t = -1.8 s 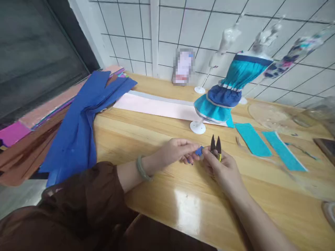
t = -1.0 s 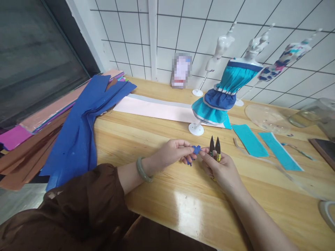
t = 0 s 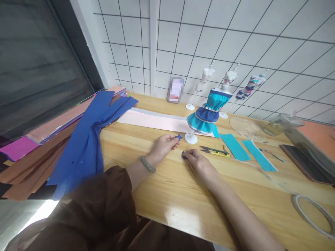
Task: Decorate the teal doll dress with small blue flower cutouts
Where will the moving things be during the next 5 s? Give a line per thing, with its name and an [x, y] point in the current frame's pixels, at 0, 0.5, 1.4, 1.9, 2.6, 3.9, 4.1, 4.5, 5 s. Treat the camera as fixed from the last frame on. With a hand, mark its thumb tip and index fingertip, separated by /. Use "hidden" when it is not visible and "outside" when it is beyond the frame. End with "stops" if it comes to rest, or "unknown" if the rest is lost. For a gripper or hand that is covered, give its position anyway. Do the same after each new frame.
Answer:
small blue flower cutout: [180, 137] [181, 140] [185, 144] [184, 144] [190, 153] stops
pile of blue scraps: [184, 155] [193, 158] [222, 141] [221, 127] [224, 126] stops
left hand: [180, 139]/[179, 141] [182, 142]/[180, 144] [186, 145]/[184, 147] [186, 144]/[184, 146] [190, 152]/[189, 159] [191, 153]/[189, 160] [190, 152]/[187, 159] [193, 154]/[190, 160] [192, 154]/[190, 164]
right hand: [186, 160]/[180, 156] [196, 155]/[194, 155] [223, 142]/[220, 141] [224, 126]/[223, 124] [192, 153]/[191, 157] [193, 156]/[193, 164] [194, 155]/[194, 164] [193, 159]/[191, 160] [193, 159]/[191, 162]

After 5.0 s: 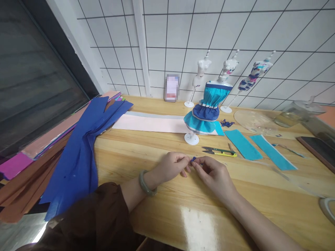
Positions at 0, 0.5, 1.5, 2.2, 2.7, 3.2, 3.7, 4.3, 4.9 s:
small blue flower cutout: [193, 160] [193, 161] [193, 162] [193, 161] [194, 159] [193, 159] [192, 162] [195, 161] [188, 171]
left hand: [193, 158]/[192, 169] [192, 161]/[194, 167] [194, 163]/[195, 167] [192, 162]/[193, 168] [194, 162]/[193, 167] [194, 162]/[193, 167] [192, 162]/[192, 167] [188, 158]/[186, 162] [185, 168]/[183, 175]
right hand: [194, 164]/[193, 166] [196, 164]/[194, 168] [196, 164]/[192, 166] [196, 164]/[192, 167] [195, 164]/[192, 167] [195, 164]/[192, 167] [195, 164]/[191, 166] [198, 159]/[196, 163] [195, 164]/[191, 159]

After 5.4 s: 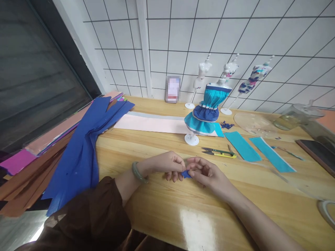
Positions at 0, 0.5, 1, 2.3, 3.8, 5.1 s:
small blue flower cutout: [186, 174] [189, 174] [193, 169] [190, 166] [191, 160] [192, 160]
small blue flower cutout: hidden hidden [186, 174] [175, 156] hidden hidden
left hand: [185, 171]/[183, 177] [192, 173]/[186, 177] [188, 176]/[184, 178] [175, 156]/[175, 159] [190, 160]/[188, 163] [195, 167]/[191, 166]
right hand: [189, 171]/[187, 162] [189, 170]/[187, 162] [190, 169]/[189, 161] [191, 165]/[190, 160] [194, 165]/[192, 154] [194, 162]/[191, 164]

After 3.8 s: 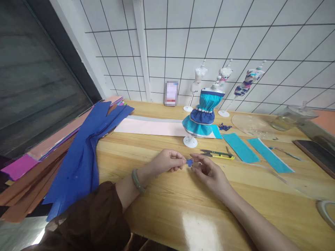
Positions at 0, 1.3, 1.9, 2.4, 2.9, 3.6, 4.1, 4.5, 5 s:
small blue flower cutout: [189, 162] [190, 162] [188, 168] [191, 167] [185, 158] [188, 163] [174, 158] stops
left hand: [189, 162]/[186, 165] [193, 169]/[190, 168] [191, 172]/[186, 175] [194, 174]/[188, 176] [189, 160]/[183, 165] [189, 163]/[183, 169] [175, 154]/[170, 160] [174, 157]/[169, 160] [176, 156]/[171, 150]
right hand: [192, 167]/[190, 156] [192, 164]/[190, 166] [189, 167]/[189, 168] [193, 162]/[195, 175] [204, 156]/[201, 160] [199, 160]/[197, 163] [204, 156]/[202, 162] [200, 157]/[198, 163] [201, 157]/[198, 162]

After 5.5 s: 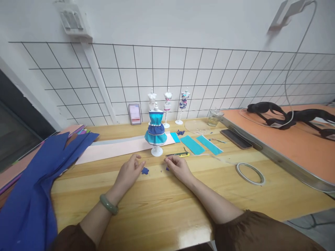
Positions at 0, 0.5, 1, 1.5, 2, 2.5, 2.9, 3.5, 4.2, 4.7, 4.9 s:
roll of thin white tape: [250, 174] [250, 174] [250, 174] [227, 174] [222, 174] [220, 174] [213, 176] [208, 177] [194, 178] [186, 172] [184, 171]
left hand: [144, 161]/[141, 159] [150, 168]/[152, 167] [162, 173]/[162, 175] [165, 172]/[167, 172] [158, 172]/[159, 170] [165, 184]/[166, 183] [169, 197]/[172, 176] [166, 185]/[167, 190] [168, 192]/[174, 184] [169, 197]/[172, 198] [170, 193]/[171, 195]
right hand: [165, 159]/[165, 165] [193, 154]/[191, 153] [194, 154]/[191, 154] [176, 179]/[169, 178] [181, 172]/[179, 172] [180, 174]/[179, 178] [173, 184]/[169, 185] [193, 181]/[189, 167] [189, 183]/[190, 187] [179, 175]/[182, 178] [179, 176]/[181, 180]

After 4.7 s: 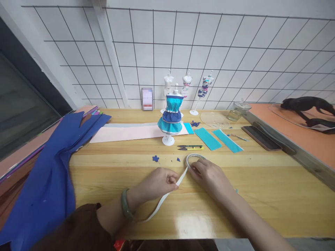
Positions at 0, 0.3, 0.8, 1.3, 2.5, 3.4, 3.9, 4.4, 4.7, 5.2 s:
yellow and black thread snips: [191, 147] [191, 147] [191, 147] [191, 147] [188, 150] [187, 150] [195, 152] [191, 188] [195, 184] [196, 186]
small blue flower cutout: hidden hidden [144, 188] [146, 181] [155, 158] stops
left hand: [179, 187]/[181, 188] [180, 184]/[181, 186] [180, 196]/[180, 197] unknown
right hand: [191, 167]/[193, 171] [191, 169]/[192, 172] [157, 175]/[155, 177] [152, 175]/[149, 181] [192, 148]/[190, 149] [191, 150]/[191, 153] [199, 156]/[195, 151] [188, 188]/[185, 182] [188, 183]/[186, 183] [188, 184]/[186, 183]

